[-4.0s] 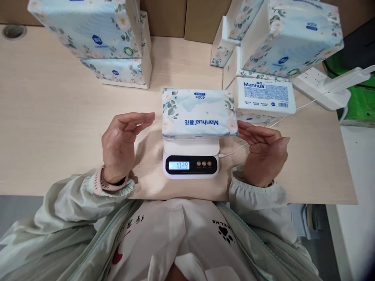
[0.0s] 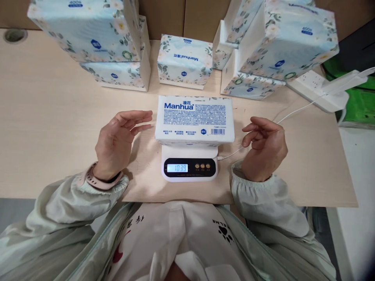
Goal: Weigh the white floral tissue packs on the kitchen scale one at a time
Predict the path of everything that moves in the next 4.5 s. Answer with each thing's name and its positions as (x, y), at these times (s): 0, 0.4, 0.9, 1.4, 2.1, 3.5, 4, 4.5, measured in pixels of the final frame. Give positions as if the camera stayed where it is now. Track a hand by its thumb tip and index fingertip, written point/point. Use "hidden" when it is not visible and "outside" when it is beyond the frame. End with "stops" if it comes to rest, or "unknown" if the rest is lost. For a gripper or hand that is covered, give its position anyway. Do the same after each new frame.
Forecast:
white floral tissue pack: (288, 41) (288, 41) (288, 41) (288, 41) (288, 41) (288, 41) (310, 27) (199, 118)
left hand: (112, 112)/(144, 115) (116, 113)/(146, 120) (119, 116)/(146, 126) (128, 121)/(149, 127) (132, 122)/(146, 130) (180, 23)/outside unknown
right hand: (284, 127)/(250, 121) (287, 129)/(244, 130) (287, 129)/(240, 139) (284, 130)/(237, 139) (285, 131)/(238, 146) (323, 25)/(304, 13) outside/(350, 12) (227, 151)/(232, 116)

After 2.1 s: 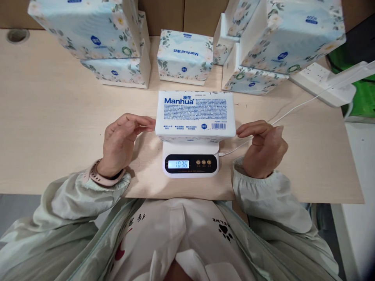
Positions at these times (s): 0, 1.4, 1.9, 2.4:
white floral tissue pack: (292, 36) (292, 36) (315, 15) (199, 112)
left hand: (132, 118)/(146, 125) (179, 13)/outside unknown
right hand: (288, 124)/(239, 141) (328, 9)/outside outside (228, 146)/(233, 111)

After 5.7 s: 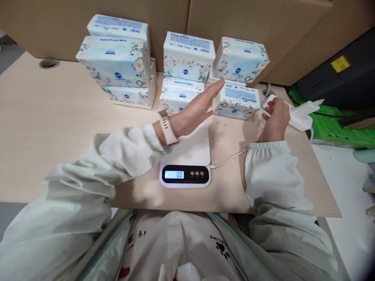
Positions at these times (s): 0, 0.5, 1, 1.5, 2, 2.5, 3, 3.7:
white floral tissue pack: (237, 101) (247, 94) (193, 130) stops
left hand: (216, 84)/(228, 88) (213, 101)/(232, 95) (144, 136)/(151, 131) (128, 132)/(137, 138) (129, 133)/(135, 139) (131, 133)/(136, 139) stops
right hand: (280, 95)/(269, 101) (280, 114)/(273, 93) (240, 149)/(229, 137) (265, 142)/(244, 142) (239, 145)/(239, 146) stops

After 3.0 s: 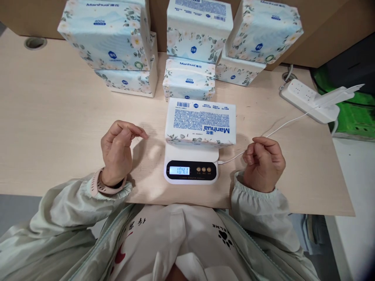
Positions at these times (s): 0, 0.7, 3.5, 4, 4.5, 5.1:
white floral tissue pack: (264, 31) (264, 31) (284, 79) (235, 120) (200, 128) (200, 128)
left hand: (131, 126)/(138, 133) (132, 127)/(139, 133) (267, 90)/(261, 76) (160, 169)/(176, 127) (155, 152)/(162, 132) (127, 137)/(134, 141)
right hand: (255, 141)/(254, 142) (255, 141)/(253, 141) (327, 83)/(281, 92) (265, 156)/(246, 125) (243, 145)/(225, 129) (354, 178)/(299, 146)

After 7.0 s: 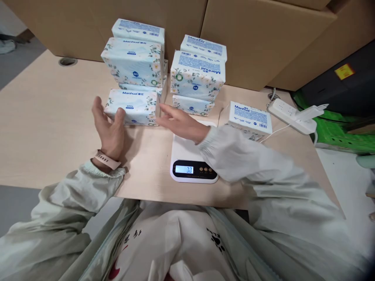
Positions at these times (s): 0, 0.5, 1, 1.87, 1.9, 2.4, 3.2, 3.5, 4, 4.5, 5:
white floral tissue pack: (250, 121) (250, 121) (228, 123) (205, 132) stops
right hand: (153, 121)/(152, 107) (286, 120)/(267, 127) unknown

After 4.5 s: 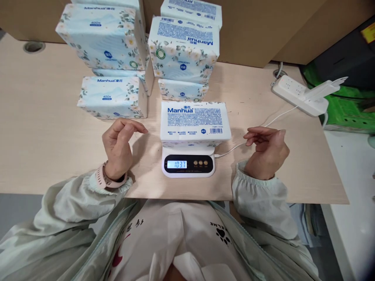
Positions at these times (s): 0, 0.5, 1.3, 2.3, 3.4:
white floral tissue pack: (183, 49) (183, 49) (183, 49) (192, 62) (202, 134)
white floral tissue pack: (195, 123) (195, 123) (77, 61) (90, 68) (90, 68)
left hand: (132, 123)/(141, 129) (133, 124)/(144, 128) (35, 76)/(50, 70) unknown
right hand: (290, 127)/(248, 131) (288, 127)/(246, 131) (109, 100)/(124, 82) (229, 77)/(208, 58) (258, 170)/(277, 156)

